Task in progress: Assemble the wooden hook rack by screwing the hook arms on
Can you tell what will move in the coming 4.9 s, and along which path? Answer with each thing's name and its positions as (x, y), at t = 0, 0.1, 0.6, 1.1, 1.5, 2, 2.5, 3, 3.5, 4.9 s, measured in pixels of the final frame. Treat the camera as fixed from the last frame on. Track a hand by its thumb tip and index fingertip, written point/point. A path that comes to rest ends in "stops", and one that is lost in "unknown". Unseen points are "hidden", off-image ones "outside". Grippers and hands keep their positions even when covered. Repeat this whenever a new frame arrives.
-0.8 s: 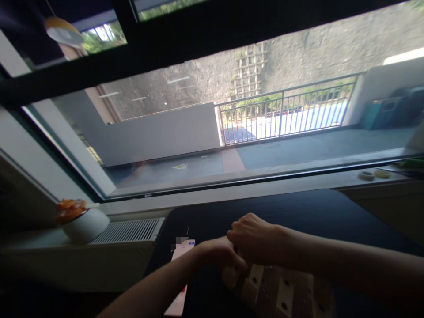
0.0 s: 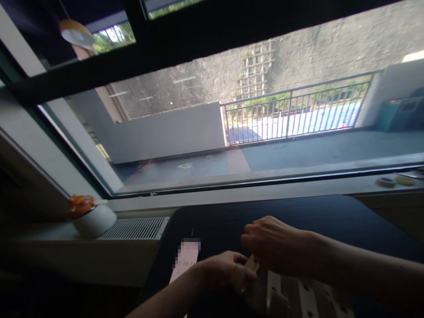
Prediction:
wooden hook rack: (291, 293) (290, 293) (290, 293) (266, 255) (218, 194) (214, 202) stops
left hand: (256, 285)/(255, 268) (259, 285)/(258, 271) (261, 288)/(266, 277) (248, 250)/(247, 227) (213, 207)/(208, 193) (207, 220)/(202, 203) (208, 219)/(203, 206) stops
right hand: (260, 251)/(261, 260) (263, 250)/(262, 261) (263, 249)/(263, 258) (248, 224)/(246, 232) (223, 209)/(217, 214) (217, 220)/(210, 221) (222, 223)/(217, 227) (223, 226)/(215, 225) (217, 220)/(216, 227) (219, 224)/(216, 227)

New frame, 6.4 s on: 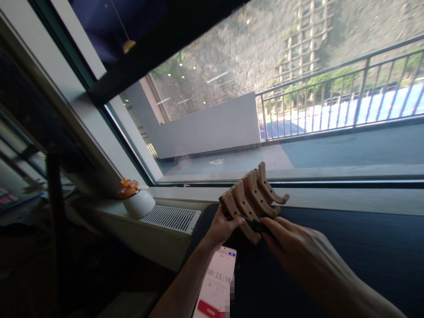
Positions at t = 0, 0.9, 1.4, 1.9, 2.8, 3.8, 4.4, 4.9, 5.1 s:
small black-handled screwdriver: (258, 226) (255, 228) (254, 228) (253, 230) (247, 228) (264, 230) (261, 232) (259, 230) (257, 231)
right hand: (268, 228)/(258, 225) (262, 228)/(254, 228) (261, 228)/(255, 229) (267, 234)/(253, 233) (263, 239)/(249, 231) (262, 228)/(262, 229) (261, 234)/(261, 237) (267, 234)/(254, 230) (262, 234)/(256, 233)

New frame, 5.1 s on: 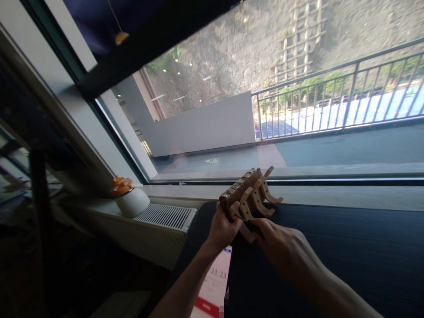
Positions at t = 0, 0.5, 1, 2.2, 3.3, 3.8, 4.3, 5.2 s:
small black-handled screwdriver: (252, 227) (252, 226) (255, 222) (258, 229) (262, 230) (267, 229) (261, 228) (259, 227)
right hand: (258, 230)/(252, 229) (264, 234)/(252, 228) (258, 220)/(254, 223) (266, 231)/(265, 239) (260, 231)/(259, 236) (267, 232)/(255, 220) (265, 227)/(259, 229) (265, 230)/(258, 233)

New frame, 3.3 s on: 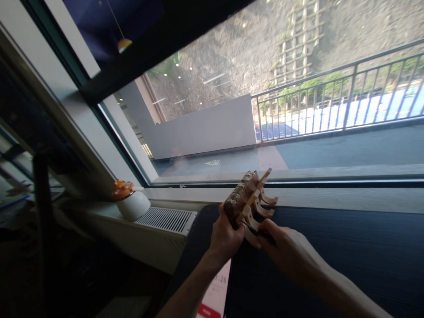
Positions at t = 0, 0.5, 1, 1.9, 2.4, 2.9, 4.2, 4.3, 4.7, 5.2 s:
left hand: (242, 223)/(232, 207) (242, 223)/(232, 208) (242, 223)/(232, 208) (241, 223)/(231, 207) (241, 223)/(231, 208) (241, 222)/(231, 207) (235, 209)/(238, 197) (234, 209)/(238, 197) (234, 214)/(237, 196) (246, 224)/(229, 198)
right hand: (260, 234)/(260, 239) (267, 235)/(255, 223) (265, 230)/(259, 233) (265, 233)/(258, 236) (261, 232)/(257, 230) (261, 229)/(259, 236) unknown

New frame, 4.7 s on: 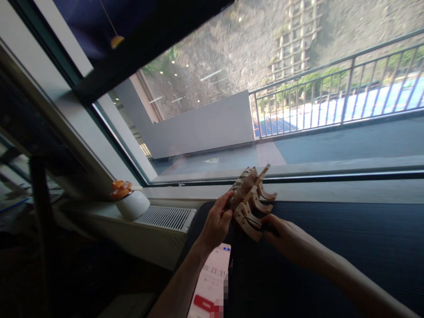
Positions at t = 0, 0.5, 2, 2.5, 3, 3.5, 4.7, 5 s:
small black-handled screwdriver: (264, 226) (264, 228) (268, 227) (261, 229) (253, 227) (252, 228) (253, 225) (261, 227)
left hand: (231, 210)/(234, 192) (243, 220)/(227, 194) (245, 224)/(234, 206) (244, 223)/(234, 207) (244, 222)/(234, 207) (245, 223)/(234, 205) stops
right hand: (264, 231)/(259, 228) (263, 228)/(262, 236) (269, 229)/(268, 238) (260, 231)/(259, 238) (263, 232)/(250, 229) (257, 229)/(248, 226) (268, 231)/(249, 225) (257, 223)/(253, 225)

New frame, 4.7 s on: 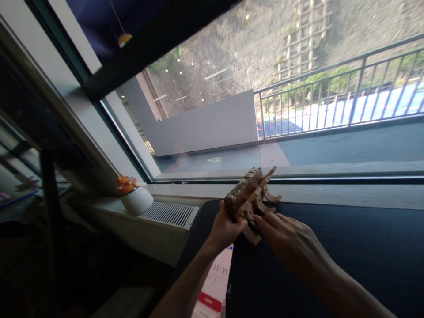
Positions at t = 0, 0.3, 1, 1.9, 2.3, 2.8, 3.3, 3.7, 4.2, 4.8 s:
small black-handled screwdriver: (256, 224) (265, 227) (261, 226) (263, 227) (267, 226) (267, 227) (260, 227) (267, 231) (260, 227) (262, 225)
right hand: (271, 231)/(252, 224) (260, 223)/(256, 224) (263, 227)/(261, 231) (262, 226)/(260, 229) (260, 224)/(259, 225) (261, 224)/(260, 228) (267, 230)/(258, 229) (258, 229)/(258, 237) (270, 233)/(254, 228) (261, 219)/(264, 235)

